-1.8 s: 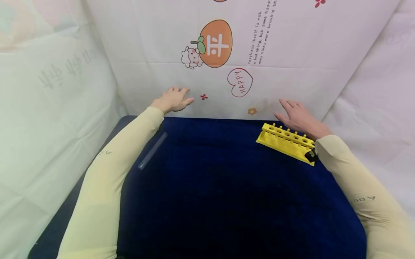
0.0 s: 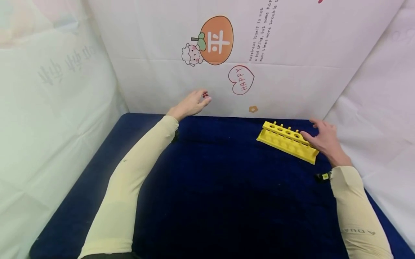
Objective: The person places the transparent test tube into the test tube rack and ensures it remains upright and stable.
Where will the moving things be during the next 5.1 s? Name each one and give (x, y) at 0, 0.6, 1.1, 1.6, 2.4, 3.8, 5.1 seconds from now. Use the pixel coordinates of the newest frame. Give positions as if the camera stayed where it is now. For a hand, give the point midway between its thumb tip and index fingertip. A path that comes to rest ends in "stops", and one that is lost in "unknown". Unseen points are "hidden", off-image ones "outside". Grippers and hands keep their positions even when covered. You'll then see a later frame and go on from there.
left hand: (214, 95) (222, 102) (226, 105) (232, 107) (244, 112) (253, 121) (263, 126)
right hand: (310, 126) (310, 133) (312, 137) (314, 140) (316, 140) stops

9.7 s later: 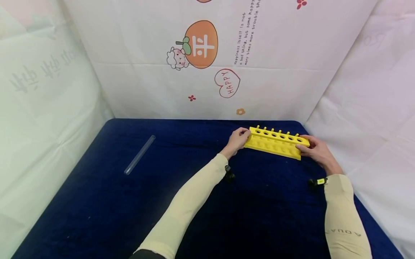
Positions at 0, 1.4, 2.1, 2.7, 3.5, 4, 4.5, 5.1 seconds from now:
yellow test tube rack: (276, 143) (271, 143) (267, 142) (265, 142) (262, 142) (260, 141) stops
left hand: (255, 131) (250, 132) (246, 131) (244, 132) (241, 132) (239, 132) stops
right hand: (302, 140) (297, 139) (293, 139) (291, 139) (288, 139) (286, 139) stops

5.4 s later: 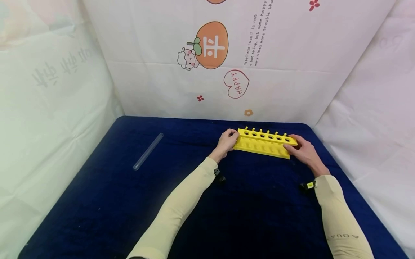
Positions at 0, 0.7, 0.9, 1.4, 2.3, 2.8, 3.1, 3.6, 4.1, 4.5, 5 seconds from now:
yellow test tube rack: (264, 143) (262, 143) (261, 143) (259, 142) (255, 142) (253, 141) (252, 141) (249, 141) (248, 140) stops
left hand: (243, 133) (241, 133) (240, 133) (239, 132) (234, 132) (232, 132) (231, 132) (228, 132) (227, 132) stops
right hand: (291, 140) (289, 140) (288, 139) (286, 139) (282, 138) (279, 137) (278, 137) (275, 137) (273, 137) stops

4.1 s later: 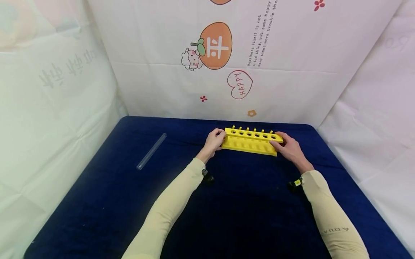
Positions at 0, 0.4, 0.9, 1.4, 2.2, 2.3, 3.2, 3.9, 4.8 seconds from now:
yellow test tube rack: (251, 141) (250, 141) (248, 141) (246, 140) (241, 140) (241, 140) (237, 139) (235, 139) (232, 139)
left hand: (230, 132) (229, 132) (227, 132) (225, 132) (221, 132) (220, 132) (216, 131) (214, 131) (210, 131)
right hand: (277, 137) (276, 137) (274, 136) (271, 136) (267, 135) (267, 135) (263, 134) (260, 134) (257, 133)

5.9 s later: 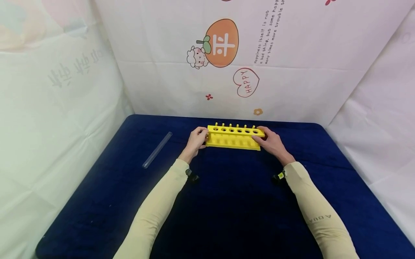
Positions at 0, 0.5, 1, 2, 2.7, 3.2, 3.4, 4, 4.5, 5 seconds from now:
left hand: (212, 129) (210, 129) (209, 130) (205, 129) (205, 130) (202, 128) (201, 129) (193, 127) (190, 127) (183, 125)

